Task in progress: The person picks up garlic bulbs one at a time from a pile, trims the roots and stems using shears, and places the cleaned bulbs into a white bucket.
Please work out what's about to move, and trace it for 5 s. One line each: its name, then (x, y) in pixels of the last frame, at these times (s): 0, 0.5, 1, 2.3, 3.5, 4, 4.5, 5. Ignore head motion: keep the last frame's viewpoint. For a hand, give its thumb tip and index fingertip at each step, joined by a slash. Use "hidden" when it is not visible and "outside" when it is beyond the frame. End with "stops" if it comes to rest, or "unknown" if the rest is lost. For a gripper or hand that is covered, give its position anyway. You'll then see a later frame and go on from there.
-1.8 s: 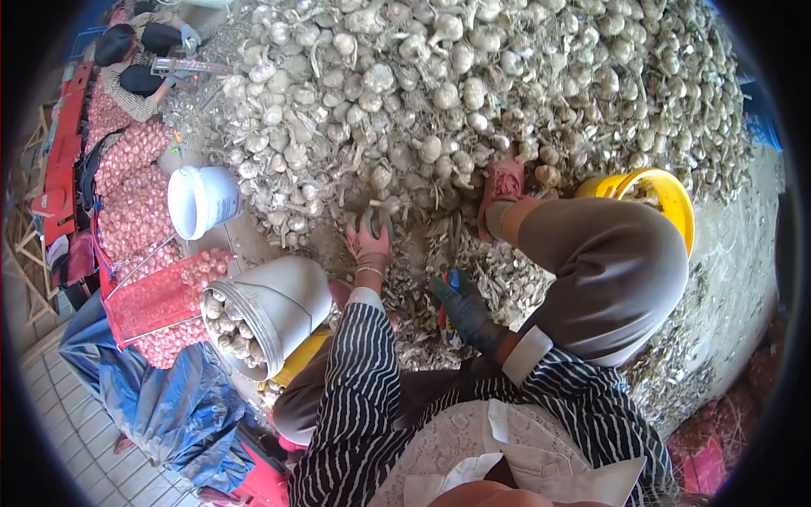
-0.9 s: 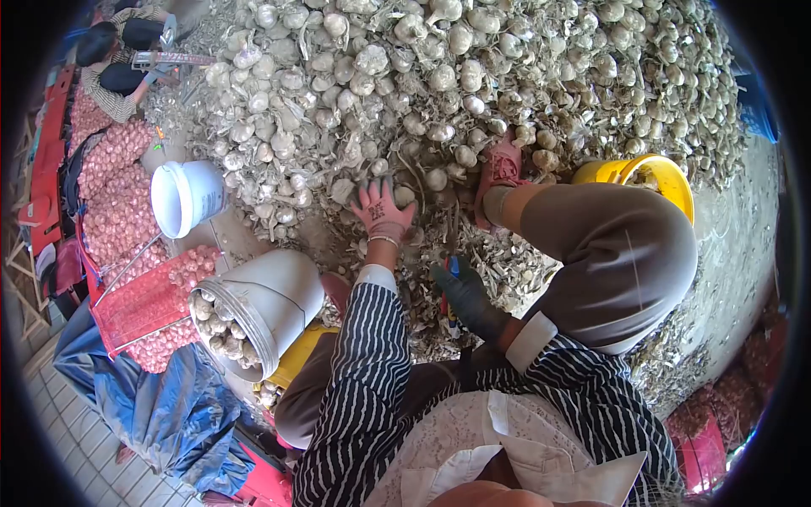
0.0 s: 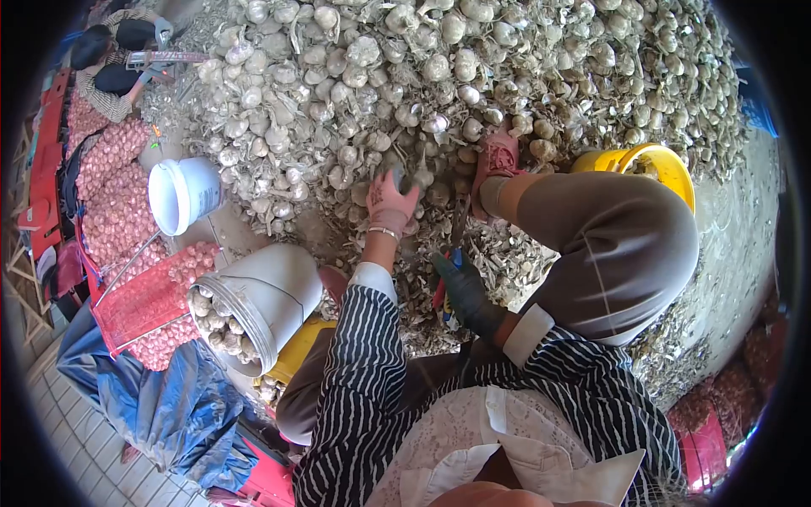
blue and red handled shears: (456, 253) (448, 249) (406, 287) (428, 320) (431, 265) (413, 269) (414, 308) (431, 312)
garlic bulb: hidden (409, 131) (352, 265) (386, 310) hidden hidden hidden hidden
garlic bulb: hidden hidden (369, 225) (369, 225) (369, 225) (368, 233) (368, 296) (386, 316)
left hand: (416, 186)/(392, 164) (410, 134)/(406, 130) (342, 282)/(349, 258) (402, 319)/(383, 306) (359, 241)/(355, 232) (362, 242)/(365, 236) (381, 301)/(360, 285) (401, 321)/(383, 301)
right hand: (436, 257)/(440, 263) (428, 258)/(435, 262) (399, 312)/(397, 281) (439, 327)/(434, 298) (417, 276)/(422, 279) (409, 286)/(415, 262) (427, 316)/(420, 287) (440, 319)/(436, 301)

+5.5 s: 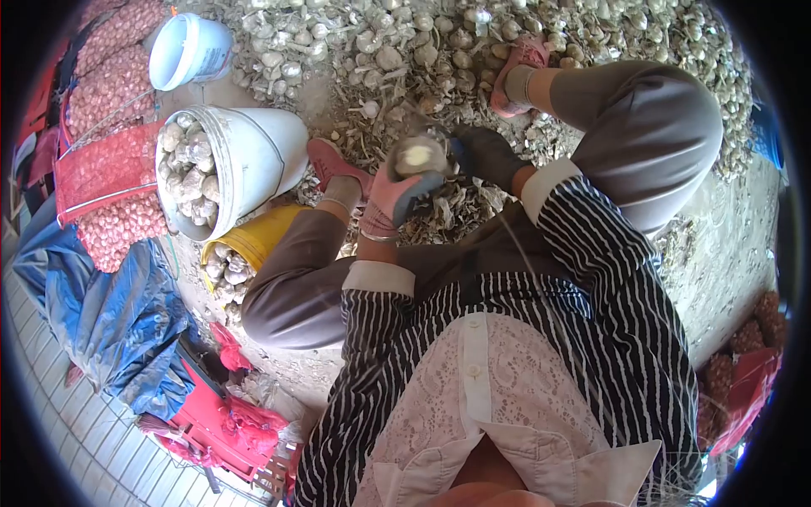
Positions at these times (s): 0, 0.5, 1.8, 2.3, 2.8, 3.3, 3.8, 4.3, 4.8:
blue and red handled shears: (452, 150) (438, 158) (447, 138) (447, 129) (425, 127) (438, 154) (442, 152) (433, 160) (451, 115)
garlic bulb: (417, 157) (367, 146) (201, 183) hidden hidden hidden hidden hidden hidden
small garlic bulb: (370, 109) (370, 109) (370, 109) (366, 107) (374, 111) (389, 142) (354, 136) (387, 139) (369, 114)
left hand: (422, 173)/(416, 145) (371, 162)/(378, 147) (214, 192)/(214, 172) (358, 108)/(351, 103) (380, 117)/(371, 111) (399, 152)/(382, 137) (358, 150)/(362, 134) (376, 141)/(388, 132) (359, 93)/(370, 89)
right hand: (454, 150)/(460, 145) (426, 178)/(424, 155) (425, 152)/(432, 159) (428, 131)/(433, 143) (425, 140)/(434, 108) (445, 166)/(447, 143) (433, 171)/(442, 161) (419, 178)/(426, 175) (434, 117)/(433, 132)

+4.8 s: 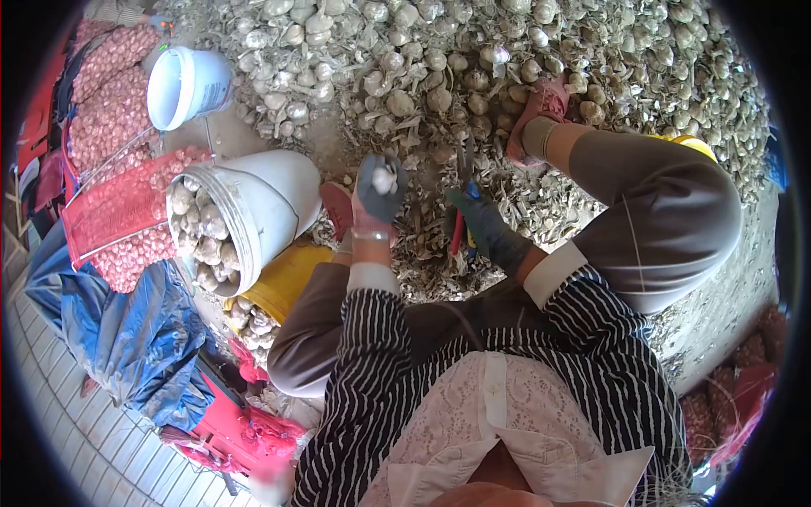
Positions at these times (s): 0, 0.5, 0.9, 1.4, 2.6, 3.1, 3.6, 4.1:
blue and red handled shears: (468, 186) (462, 182) (443, 186) (452, 248) (447, 234) (452, 243) (459, 227) (451, 192)
small garlic bulb: (383, 180) (386, 184) (388, 188) (387, 285) (400, 274) (396, 281) (223, 319) hidden
garlic bulb: (384, 125) (402, 100) (373, 148) (393, 232) (390, 219) (392, 229) (202, 299) hidden
left hand: (372, 161)/(382, 153) (414, 104)/(391, 93) (379, 164)/(376, 145) (392, 261)/(388, 224) (380, 246)/(395, 224) (376, 243)/(398, 228) (221, 291)/(194, 304) (330, 177)/(309, 157)
right hand: (450, 190)/(449, 204) (445, 192)/(448, 198) (442, 205)/(453, 164) (464, 254)/(455, 224) (437, 259)/(437, 233) (440, 272)/(438, 248) (445, 239)/(454, 245) (443, 197)/(437, 207)

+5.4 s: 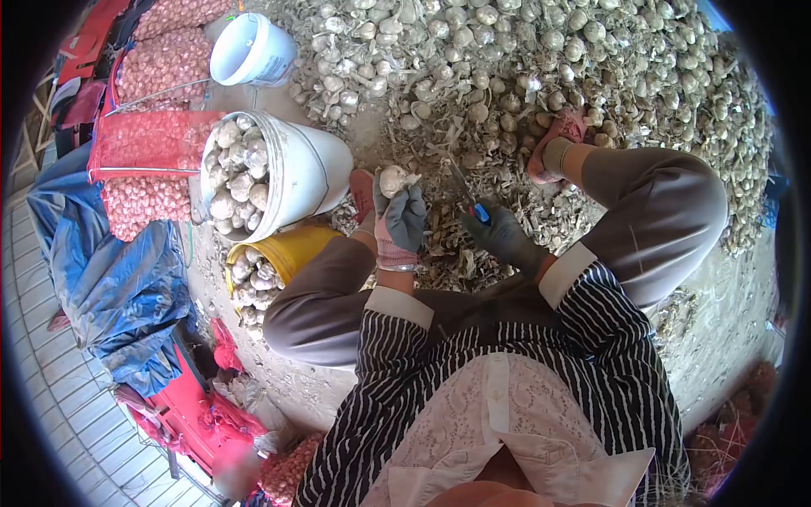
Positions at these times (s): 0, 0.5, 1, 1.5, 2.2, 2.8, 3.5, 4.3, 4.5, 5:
blue and red handled shears: (475, 207) (464, 207) (463, 223) (466, 226) (489, 217) (498, 188) (473, 203) (467, 215) (488, 211) (476, 225)
garlic bulb: (394, 180) (407, 188) (428, 195) (430, 203) (402, 201) (481, 179) (437, 206) (441, 213) (412, 215) (440, 232)
garlic bulb: (473, 160) (473, 160) (473, 160) (473, 160) (473, 160) (457, 165) (432, 173) (427, 182) (392, 186) (428, 202)
left hand: (401, 195)/(388, 174) (417, 195)/(384, 169) (433, 211)/(398, 175) (447, 212)/(423, 192) (391, 186)/(398, 183) (479, 159)/(483, 167) (425, 176)/(437, 172) (421, 192)/(425, 179) (402, 192)/(399, 183) (440, 209)/(432, 194)
right hand: (464, 219)/(468, 216) (466, 223)/(473, 191) (469, 245)/(477, 208) (474, 238)/(477, 216) (482, 225)/(494, 234) (483, 190)/(489, 200) (465, 215)/(475, 203) (458, 235)/(462, 229) (492, 227)/(501, 214) (478, 234)/(484, 220)

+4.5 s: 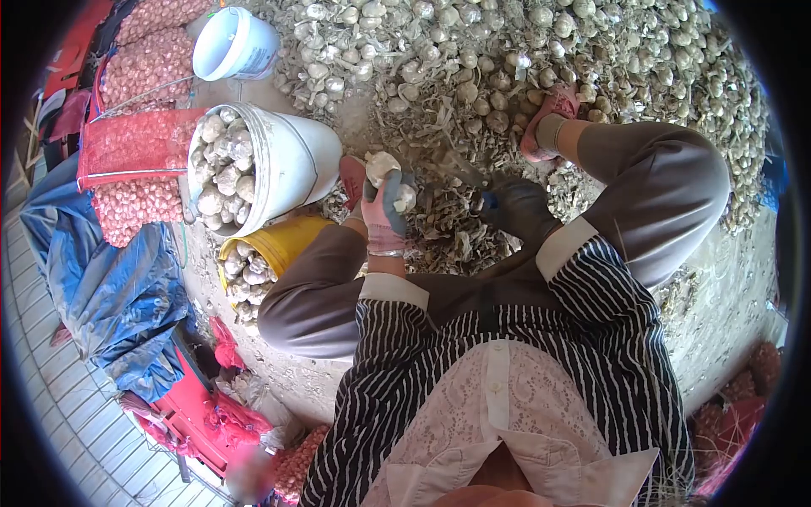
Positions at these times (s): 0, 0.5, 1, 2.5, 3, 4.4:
blue and red handled shears: (482, 190) (470, 205) (479, 183) (465, 182) (474, 188) (458, 209)
garlic bulb: (403, 198) (433, 213) hidden hidden hidden hidden
garlic bulb: (381, 169) (419, 183) (202, 188) hidden hidden hidden
garlic bulb: hidden hidden hidden (421, 169) (387, 173) (383, 173)
left hand: (392, 175)/(389, 165) (432, 190)/(423, 175) (221, 179)/(194, 183) (427, 179)/(418, 156) (388, 166)/(392, 162) (364, 161)/(373, 156)
right hand: (486, 207)/(495, 193) (472, 214)/(478, 200) (464, 188)/(470, 199) (475, 198)/(477, 172) (470, 201)/(479, 192) (463, 218)/(465, 207)

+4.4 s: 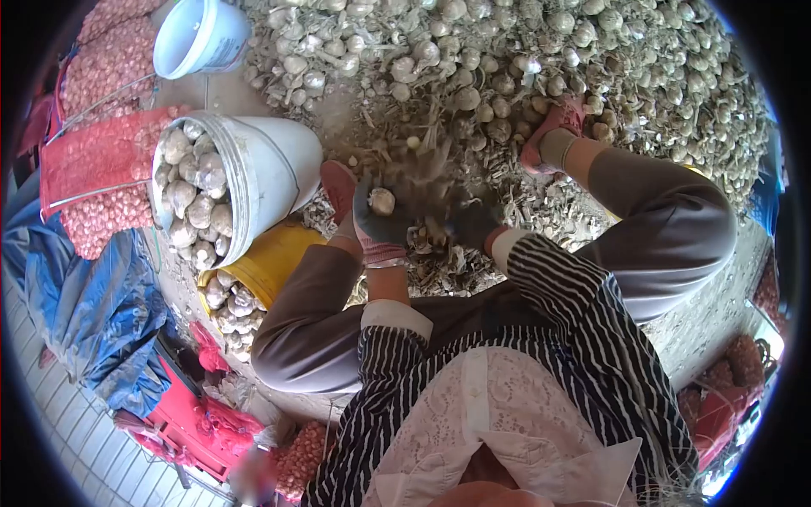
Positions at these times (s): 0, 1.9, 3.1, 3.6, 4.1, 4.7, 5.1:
blue and red handled shears: (451, 221) (491, 208) (477, 235) (498, 202) (493, 198) (501, 191) (496, 183)
garlic bulb: (380, 200) (441, 214) hidden (443, 249) hidden hidden hidden
garlic bulb: hidden (435, 184) (434, 209) (440, 207) (175, 262) hidden hidden
left hand: (358, 186)/(369, 180) (419, 189)/(435, 186) (445, 222)/(423, 199) (454, 223)/(445, 194) (175, 258)/(163, 249) (431, 197)/(435, 171) (442, 172)/(429, 152)
right hand: (457, 231)/(458, 217) (474, 227)/(475, 221) (485, 248)/(487, 221) (492, 214)/(498, 208) (482, 209)/(486, 208) (484, 192)/(485, 201) (482, 191)/(484, 194)

